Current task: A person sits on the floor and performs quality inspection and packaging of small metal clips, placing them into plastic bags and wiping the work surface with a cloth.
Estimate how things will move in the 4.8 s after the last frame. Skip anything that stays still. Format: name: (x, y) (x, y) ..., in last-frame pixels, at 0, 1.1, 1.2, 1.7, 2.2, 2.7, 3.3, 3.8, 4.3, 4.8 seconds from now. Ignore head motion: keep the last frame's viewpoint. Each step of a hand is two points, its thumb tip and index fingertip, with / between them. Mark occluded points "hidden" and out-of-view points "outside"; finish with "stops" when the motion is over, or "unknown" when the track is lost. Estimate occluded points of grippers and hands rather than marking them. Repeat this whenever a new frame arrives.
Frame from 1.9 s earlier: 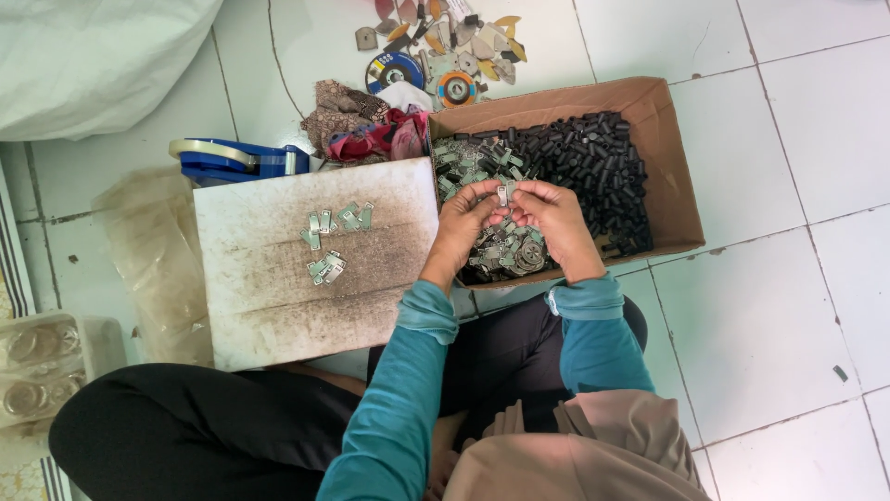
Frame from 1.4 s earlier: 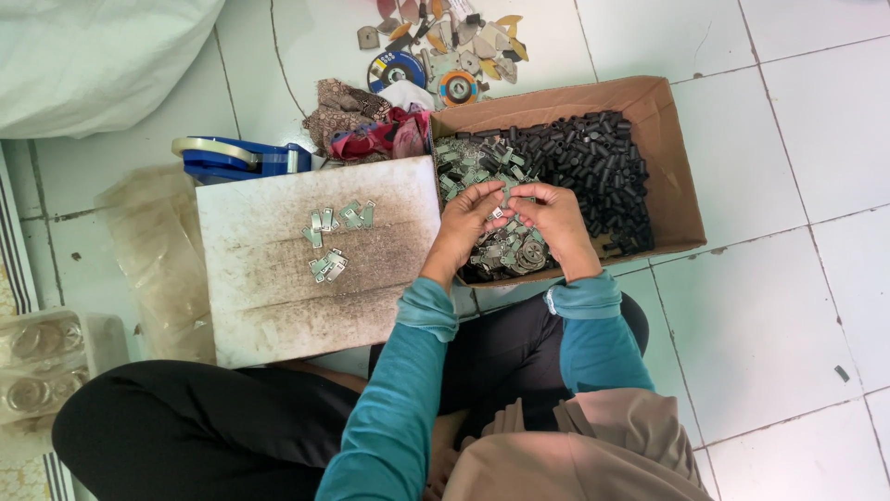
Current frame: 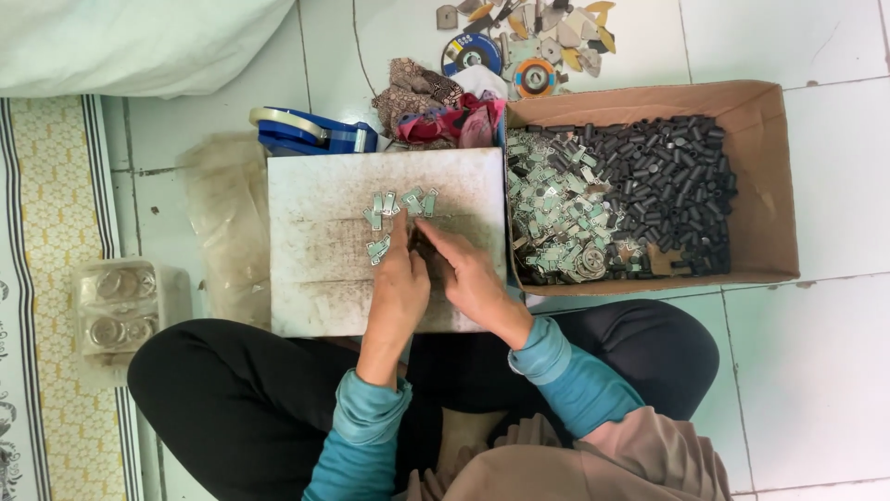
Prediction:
clear plastic bag: (232, 230) (232, 230) (232, 230) (232, 230) (253, 211) (267, 209) (269, 288) (434, 361) (449, 285) (412, 281)
left hand: (413, 256)/(404, 206) (399, 258)/(398, 216) (400, 257)/(399, 216) (354, 274)/(358, 240) (247, 225)/(243, 208) (258, 231)/(244, 216) (252, 306)/(251, 241) (406, 392)/(428, 374) (372, 301)/(374, 293) (417, 274)/(418, 240)
right hand: (441, 252)/(416, 220) (423, 257)/(416, 215) (421, 256)/(419, 214) (395, 272)/(389, 232) (260, 259)/(255, 231) (305, 267)/(301, 243) (339, 255)/(335, 215) (498, 301)/(497, 260) (519, 277)/(531, 232) (393, 306)/(407, 253)

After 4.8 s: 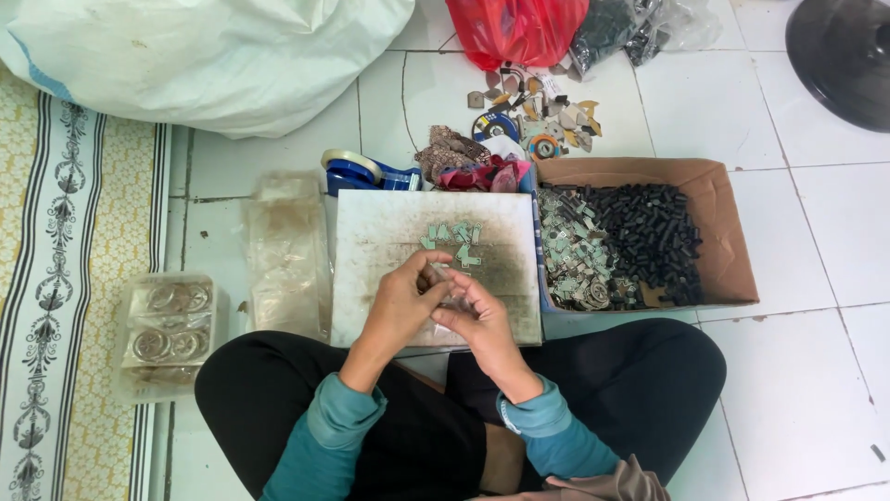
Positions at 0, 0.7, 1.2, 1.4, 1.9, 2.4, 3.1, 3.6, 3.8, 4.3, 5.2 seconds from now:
clear plastic bag: (444, 295) (404, 239) (388, 235) (354, 241) (381, 263) (390, 270) (408, 266) (371, 253) (344, 270) (371, 256) (340, 269)
small metal clip: hidden hidden hidden hidden hidden (482, 248) (402, 236) hidden hidden hidden hidden
left hand: (448, 289)/(450, 261) (376, 209)/(390, 185) (368, 216)/(385, 221) (361, 227)/(387, 222) (360, 239)/(378, 212) (367, 250)/(385, 224) (385, 252)/(399, 228) (338, 264)/(353, 222) (311, 294)/(322, 242) (343, 275)/(355, 234) (303, 283)/(320, 241)
right hand: (426, 317)/(439, 273) (485, 236)/(475, 219) (483, 250)/(486, 238) (483, 253)/(482, 240) (480, 257)/(481, 243) (487, 256)/(488, 244) (415, 239)/(402, 233) (462, 215)/(461, 208) (464, 238)/(466, 227) (453, 226)/(451, 219) (454, 231)/(454, 225)

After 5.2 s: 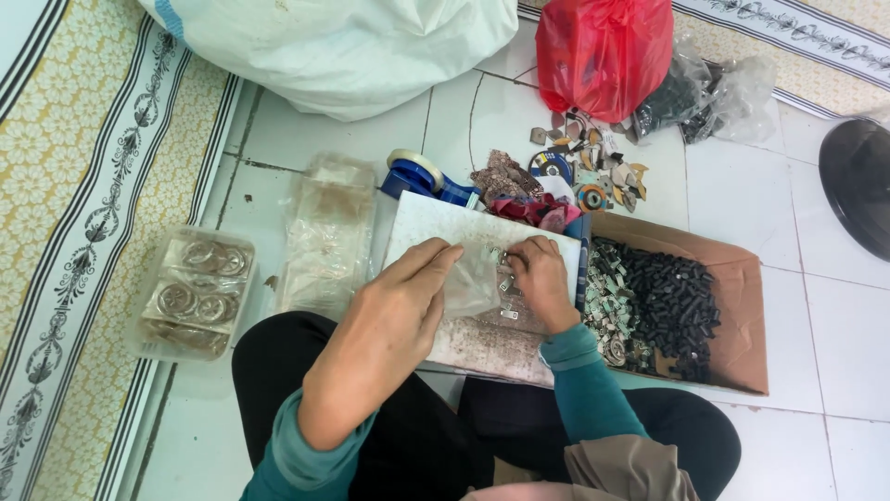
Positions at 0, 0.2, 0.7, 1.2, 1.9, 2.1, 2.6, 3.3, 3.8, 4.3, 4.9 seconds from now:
clear plastic bag: (470, 281) (472, 273) (494, 265) (505, 257) (477, 283) (491, 279) (504, 283) (504, 291) (520, 299) (503, 273) (506, 307)
small metal clip: hidden hidden hidden (495, 266) (545, 239) (519, 228) hidden hidden hidden hidden hidden
small metal clip: hidden hidden hidden hidden hidden hidden (476, 244) (564, 241) hidden hidden hidden
small metal clip: hidden hidden hidden hidden hidden hidden hidden hidden hidden (497, 292) (565, 289)
left hand: (436, 287)/(461, 250) (447, 270)/(466, 240) (471, 263)/(486, 237) (479, 251)/(498, 215) (461, 267)/(475, 235) (473, 260)/(485, 225) (471, 295)/(492, 236) (474, 291)/(493, 247) (483, 318)/(506, 256) (477, 283)/(493, 235) (485, 297)/(499, 258)
right hand: (509, 258)/(510, 253) (507, 265)/(513, 258) (515, 261)/(517, 248) (498, 275)/(502, 265) (544, 249)/(548, 245) (522, 234)/(525, 226) (477, 245)/(489, 235) (566, 247)/(567, 246) (543, 261)/(550, 250) (506, 295)/(501, 280) (556, 293)/(565, 285)

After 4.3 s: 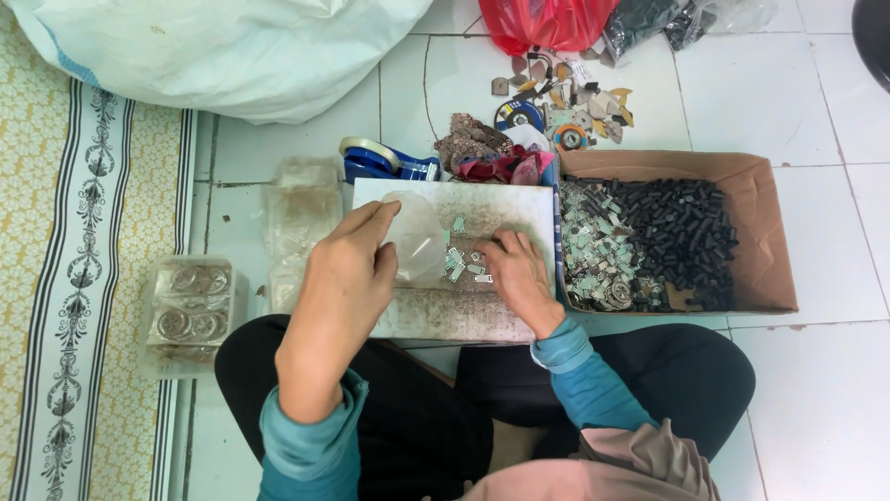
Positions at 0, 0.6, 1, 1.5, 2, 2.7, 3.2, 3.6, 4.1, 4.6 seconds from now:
clear plastic bag: (414, 241) (438, 273) (427, 269) (418, 249) (425, 265) (406, 263) (429, 251) (442, 274) (447, 269) (420, 250)
small metal clip: (478, 257) (504, 242) hidden hidden hidden hidden hidden hidden hidden hidden
small metal clip: hidden hidden hidden (487, 258) (495, 242) hidden hidden hidden hidden hidden
small metal clip: hidden hidden hidden hidden hidden hidden (486, 261) (499, 232) (448, 238) hidden
left hand: (388, 257)/(395, 207) (413, 268)/(424, 226) (394, 275)/(411, 225) (392, 238)/(402, 197) (394, 291)/(410, 229) (377, 288)/(385, 226) (404, 272)/(414, 220) (414, 295)/(429, 238) (423, 262)/(433, 219) (390, 270)/(398, 215)
right hand: (489, 258)/(480, 245) (497, 248)/(501, 239) (498, 219)/(488, 209) (491, 260)/(484, 250) (501, 253)/(501, 239) (494, 234)/(490, 217) (499, 262)/(498, 257) (507, 241)/(505, 230) (457, 239)/(450, 226) (481, 270)/(483, 256)

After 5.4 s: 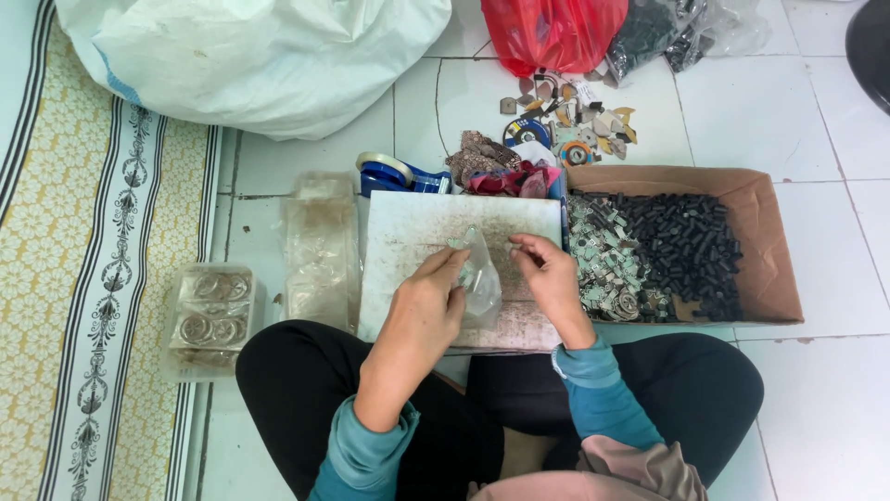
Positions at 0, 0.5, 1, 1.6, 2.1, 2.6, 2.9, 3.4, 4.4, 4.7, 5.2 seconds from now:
clear plastic bag: (476, 276) (475, 267) (445, 266) (458, 274) (464, 263) (432, 263) (440, 266) (459, 275) (440, 252) (439, 267) (442, 262)
small metal clip: hidden hidden hidden hidden hidden (467, 243) (473, 244) (499, 213) hidden hidden hidden
small metal clip: hidden hidden hidden hidden hidden hidden hidden hidden (478, 238) (481, 237) (447, 240)
left hand: (455, 288)/(466, 249) (451, 284)/(455, 232) (422, 277)/(426, 232) (434, 280)/(441, 231) (439, 275)/(443, 223) (414, 271)/(419, 221) (419, 274)/(423, 224) (439, 271)/(445, 228) (416, 266)/(423, 214) (413, 286)/(423, 227) (417, 273)/(418, 228)
right hand: (512, 256)/(510, 241) (517, 235)/(504, 223) (487, 294)/(492, 285) (495, 289)/(491, 272) (484, 239)/(470, 228) (475, 239)/(465, 230) (476, 244)/(472, 243) (510, 216)/(497, 206) (478, 248)/(478, 231) (484, 237)/(483, 233) (453, 233)/(444, 209)

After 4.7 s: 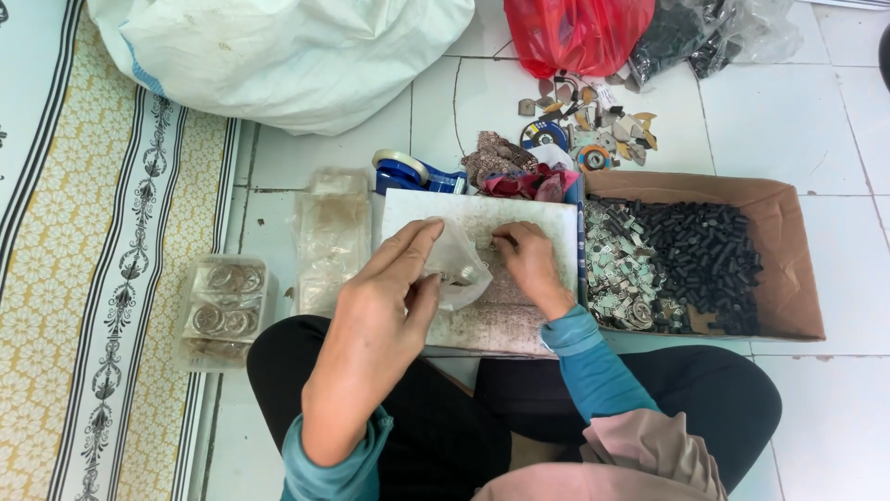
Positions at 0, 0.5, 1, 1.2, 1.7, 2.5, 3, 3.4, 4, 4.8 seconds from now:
clear plastic bag: (455, 266) (456, 262) (433, 254) (432, 254) (441, 273) (442, 273) (450, 266) (444, 261) (437, 231) (448, 262)
small metal clip: (494, 239) (463, 240) hidden hidden hidden hidden hidden hidden hidden hidden
small metal clip: hidden hidden hidden (466, 246) (497, 235) hidden hidden hidden hidden hidden
small metal clip: hidden hidden hidden hidden hidden hidden (484, 245) (488, 214) hidden hidden
small metal clip: hidden hidden hidden hidden hidden hidden hidden hidden (475, 267) (507, 242)
left hand: (428, 284)/(441, 225) (431, 271)/(434, 226) (411, 279)/(411, 215) (410, 266)/(414, 217) (412, 293)/(422, 227) (417, 301)/(420, 234) (422, 286)/(433, 226) (422, 260)/(425, 216) (413, 260)/(412, 195) (424, 274)/(429, 226)
right hand: (496, 240)/(495, 235) (469, 234)/(461, 209) (478, 246)/(476, 223) (466, 251)/(470, 236) (503, 241)/(504, 237) (476, 245)/(466, 227) (479, 248)/(482, 239) (488, 219)/(499, 211) (486, 236)/(483, 220) (512, 252)/(508, 244)

